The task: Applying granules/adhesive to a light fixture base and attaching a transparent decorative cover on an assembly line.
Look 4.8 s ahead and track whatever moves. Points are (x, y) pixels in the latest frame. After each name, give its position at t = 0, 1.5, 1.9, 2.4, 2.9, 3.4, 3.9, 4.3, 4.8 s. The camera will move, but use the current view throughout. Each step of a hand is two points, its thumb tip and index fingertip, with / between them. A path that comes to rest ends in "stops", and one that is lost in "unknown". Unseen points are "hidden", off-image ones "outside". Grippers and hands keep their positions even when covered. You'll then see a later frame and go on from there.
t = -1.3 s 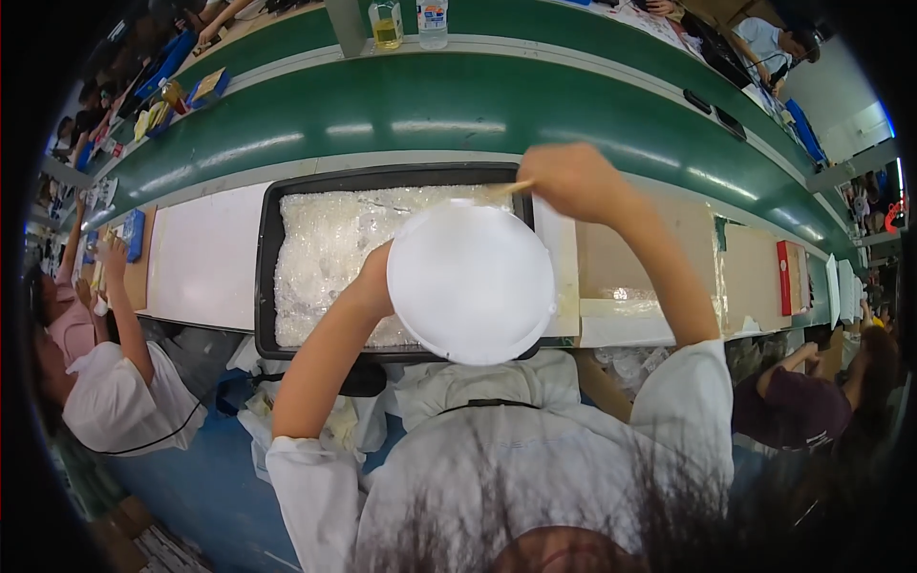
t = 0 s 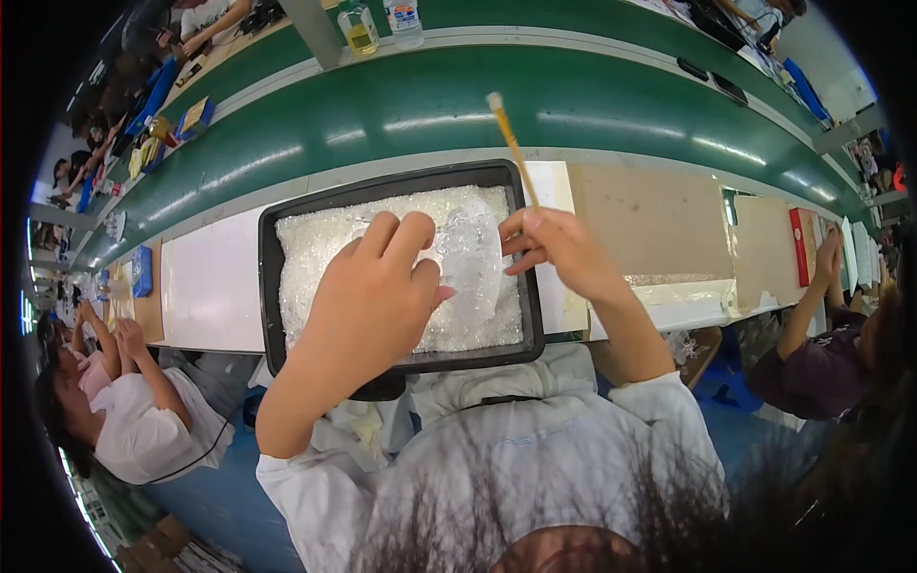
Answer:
thin wooden paintbrush: (517, 160) hidden (428, 142) (408, 241) (426, 101) (445, 233) (525, 118) (518, 223) (504, 210)
clear ornament on round white base: (467, 262) (393, 309) (406, 316) (419, 320) (386, 313) (392, 293) (391, 284) (413, 260) (440, 219)
left hand: (434, 289)/(420, 284) (345, 250)/(396, 235) (360, 271)/(389, 253) (366, 272)/(411, 249) (330, 257)/(368, 233) (337, 248)/(375, 225) (340, 243)/(374, 219) (353, 255)/(376, 213) (422, 267)/(420, 238)
right hand: (527, 209)/(508, 243) (473, 178)/(490, 180) (457, 178)/(474, 176) (446, 171)/(463, 172) (454, 161)/(480, 169) (502, 181)/(520, 188) (536, 190)/(554, 197) (556, 188)/(580, 206) (557, 200)/(574, 221)

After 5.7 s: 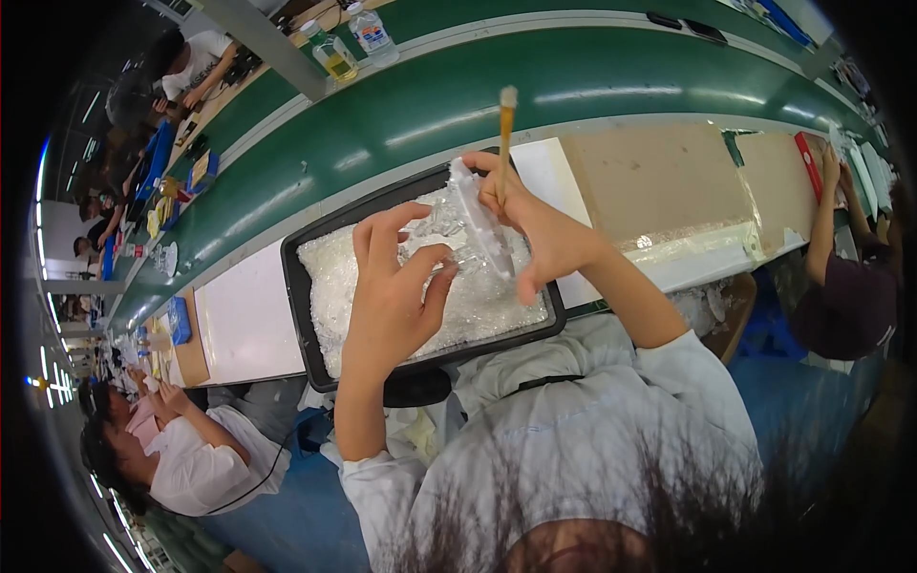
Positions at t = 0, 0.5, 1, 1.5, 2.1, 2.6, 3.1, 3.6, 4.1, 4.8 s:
thin wooden paintbrush: (504, 155) (542, 129) (558, 135) (517, 107) (473, 120) (464, 126) (442, 152) (477, 127) (521, 231) (562, 188)
clear ornament on round white base: (477, 222) (487, 214) (500, 213) (492, 197) (484, 209) (484, 215) (466, 233) (442, 204) (390, 219) (406, 210)
left hand: (442, 267)/(442, 252) (303, 510)/(288, 513) (390, 471)/(382, 468) (343, 487)/(339, 489) (272, 403)/(258, 382) (336, 263)/(337, 220) (409, 179)/(432, 103) (400, 208)/(415, 185) (338, 223)/(325, 218) (370, 227)/(356, 214)
right hand: (512, 311)/(477, 193) (513, 257)/(464, 167) (543, 253)/(476, 164) (550, 183)/(453, 175) (526, 139)/(431, 186) (521, 145)/(431, 190) (492, 161)/(412, 217) (510, 152)/(436, 201) (564, 208)/(571, 217) (603, 164)/(591, 152)

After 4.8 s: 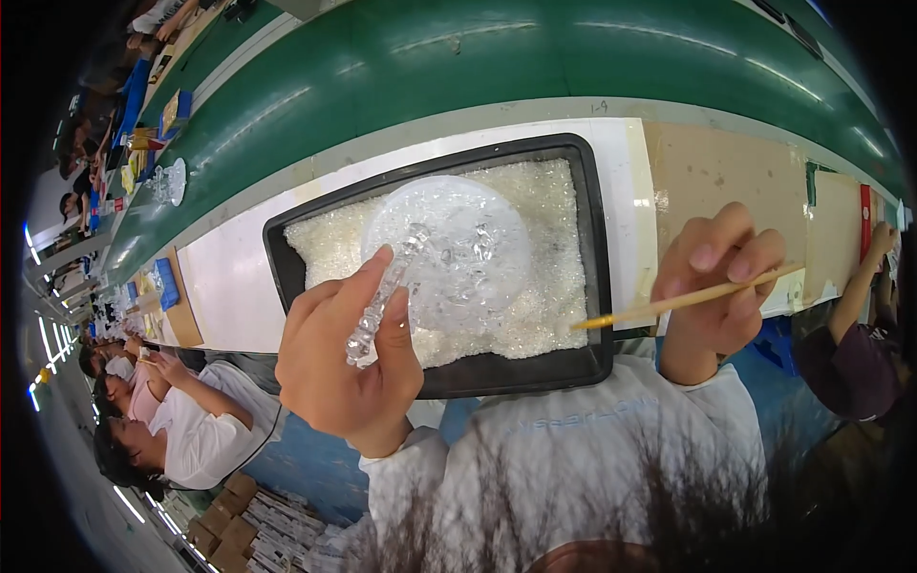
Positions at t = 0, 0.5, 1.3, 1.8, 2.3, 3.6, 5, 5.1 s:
thin wooden paintbrush: (685, 299) (612, 312) (647, 320) (666, 302) (676, 318) (647, 316) (573, 321) (796, 214)
clear ornament on round white base: (446, 255) (471, 252) (472, 251) (480, 279) (541, 306) (591, 293) (489, 475) (456, 513)
left hand: (389, 279)/(367, 263) (418, 288)/(396, 264) (411, 278)/(387, 261) (390, 267)/(361, 256) (383, 282)/(326, 259) (403, 279)/(350, 259) (462, 409)/(525, 422) (445, 428)/(500, 421)
right hand: (750, 307)/(738, 261) (636, 350)/(640, 314) (675, 350)/(694, 317) (699, 330)/(730, 296) (709, 342)/(741, 330) (641, 328)/(685, 345) (646, 361)/(633, 330) (786, 308)/(799, 291)

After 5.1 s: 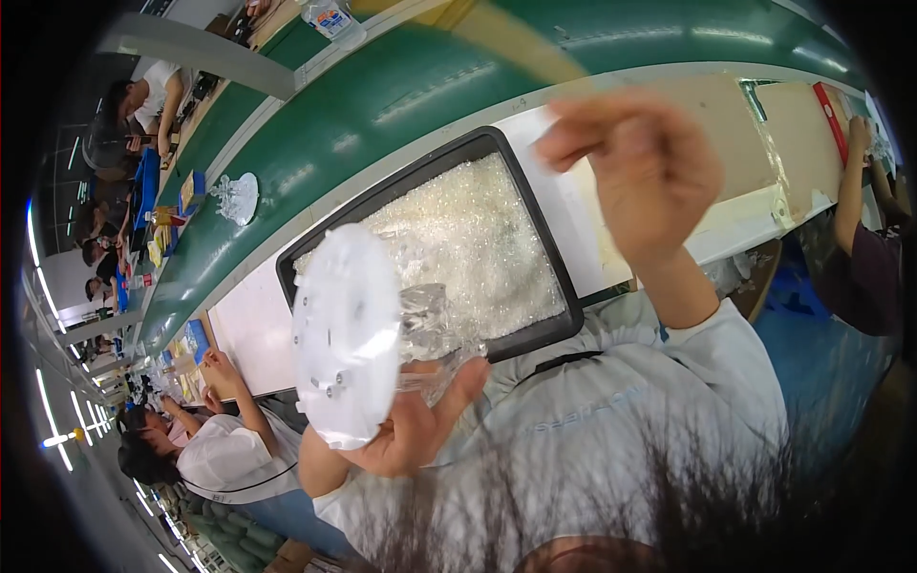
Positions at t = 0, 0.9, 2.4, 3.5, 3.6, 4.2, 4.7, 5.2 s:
thin wooden paintbrush: (537, 54) outside (528, 186) (544, 200) (542, 195) (516, 295) (525, 313) (540, 308)
clear ornament on round white base: (351, 337) (367, 246) (473, 22) stops
clear ornament on round white base: (239, 198) (239, 198) (239, 198) (239, 198) (239, 198) (239, 198) (320, 126) (331, 222)
granule-covered clear ornament: (423, 308) (423, 308) (423, 308) (473, 208) (477, 205) (456, 215) stops
left hand: (410, 364)/(466, 364) (425, 288)/(456, 283) (397, 211)/(378, 187) (433, 186)/(428, 188) (443, 182)/(438, 181) (309, 146)/(295, 109) (312, 106)/(300, 100) (277, 226)/(273, 215)
right hand: (613, 127)/(600, 102) (619, 64)/(601, 53) (555, 240)/(546, 241) (564, 257)/(556, 254) (565, 256)/(556, 252) (535, 360)/(521, 334) (520, 315)/(506, 309) (537, 310)/(534, 310)

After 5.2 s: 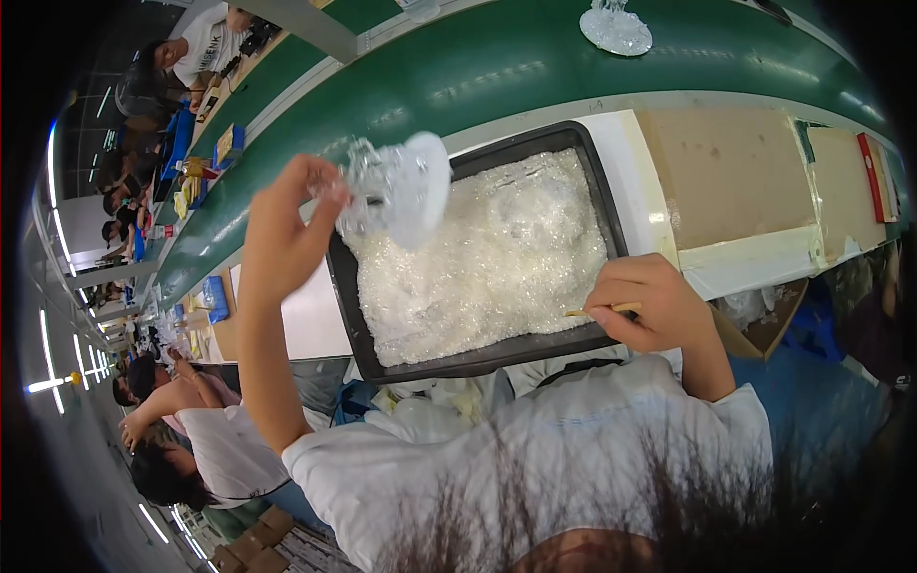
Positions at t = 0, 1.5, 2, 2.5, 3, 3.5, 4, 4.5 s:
thin wooden paintbrush: (605, 309) (544, 303) (556, 309) (597, 302) (601, 275) (569, 306) (596, 291) (564, 324)
clear ornament on round white base: (408, 191) (490, 273) (492, 273) (491, 281) (494, 296) (497, 310) (499, 300) (503, 292)
left hand: (336, 188)/(332, 176) (489, 285)/(488, 278) (500, 287)/(506, 271) (475, 278)/(482, 264) (478, 274)/(466, 277) (487, 253)/(478, 259) (494, 231)/(484, 236) (479, 216)/(478, 220)
right hand: (601, 311)/(599, 311) (554, 309)/(562, 306) (560, 313)/(564, 310) (588, 302)/(591, 302) (591, 287)/(590, 281) (575, 307)/(573, 305) (586, 295)/(588, 296) (566, 323)/(567, 321)

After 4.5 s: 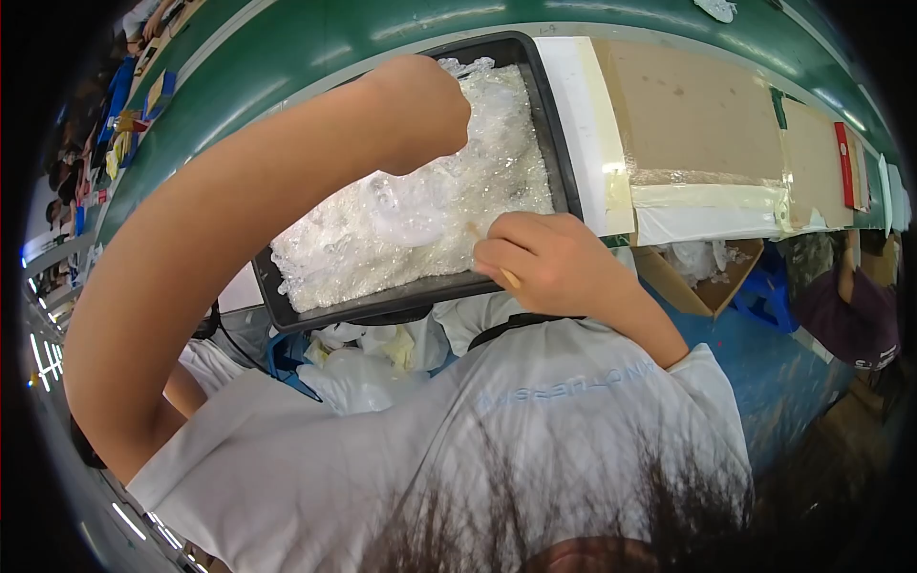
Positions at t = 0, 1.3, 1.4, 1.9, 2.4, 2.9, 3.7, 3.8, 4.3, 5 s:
thin wooden paintbrush: (494, 258) (513, 249) (494, 250) (508, 257) (463, 262) (447, 285) (473, 259) (471, 268) (495, 261) (534, 204)
clear ornament on round white base: (408, 205) (397, 210) (400, 208) (397, 199) (399, 196) (401, 200) (400, 200) (400, 198) (401, 200) (379, 200)
left hand: (399, 134)/(398, 140) (392, 161)/(385, 158) (384, 162)/(381, 161) (357, 161)/(355, 161) (356, 166)/(349, 164) (357, 176)/(360, 132) (362, 167)/(366, 143) (366, 163)/(362, 136) (365, 179)/(329, 197) (379, 266)/(358, 255)
right hand: (497, 257)/(498, 255) (504, 257)/(507, 254) (485, 259)/(489, 256) (489, 270)/(491, 263) (471, 285)/(465, 274) (449, 302)/(439, 290) (467, 279)/(470, 270) (468, 280)/(470, 272) (495, 266)/(491, 260) (538, 203)/(531, 204)

